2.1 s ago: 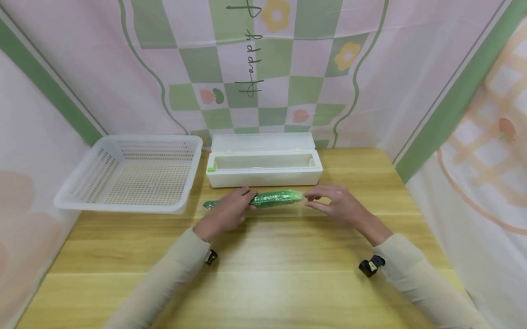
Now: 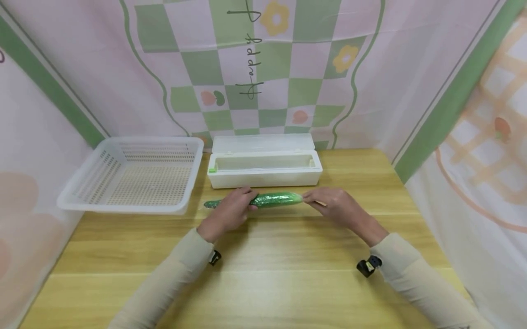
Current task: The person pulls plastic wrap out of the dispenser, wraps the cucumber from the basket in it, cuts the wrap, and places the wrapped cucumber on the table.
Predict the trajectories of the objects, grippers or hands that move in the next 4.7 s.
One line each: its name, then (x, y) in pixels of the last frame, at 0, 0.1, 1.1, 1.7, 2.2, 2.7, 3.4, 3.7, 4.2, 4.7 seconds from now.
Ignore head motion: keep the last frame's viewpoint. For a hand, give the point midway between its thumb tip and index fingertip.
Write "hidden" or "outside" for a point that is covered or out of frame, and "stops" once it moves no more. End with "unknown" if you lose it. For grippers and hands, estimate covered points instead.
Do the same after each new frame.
green cucumber in plastic wrap: (257, 200) (257, 200) (257, 203) (258, 201) (259, 200) (259, 201) (267, 203) (271, 206) (280, 205) (286, 208)
left hand: (270, 204) (270, 203) (270, 206) (271, 202) (272, 202) (272, 202) (283, 205) (282, 206) (260, 207) (259, 203)
right hand: (317, 202) (317, 202) (317, 208) (319, 197) (314, 199) (318, 201) (301, 208) (305, 207) (318, 207) (322, 210)

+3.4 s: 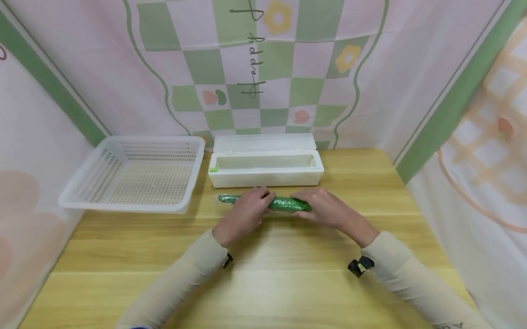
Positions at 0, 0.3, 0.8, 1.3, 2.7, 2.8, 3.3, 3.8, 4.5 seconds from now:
green cucumber in plastic wrap: (268, 203) (272, 206) (281, 205) (287, 207) (288, 212) (288, 213) (279, 211) stops
left hand: (284, 205) (283, 205) (261, 207) (261, 202) (261, 212) (260, 214) (248, 207) (245, 209) (243, 215)
right hand: (302, 208) (306, 207) (319, 207) (323, 210) (323, 214) (323, 214) (312, 213) (307, 212) (308, 211)

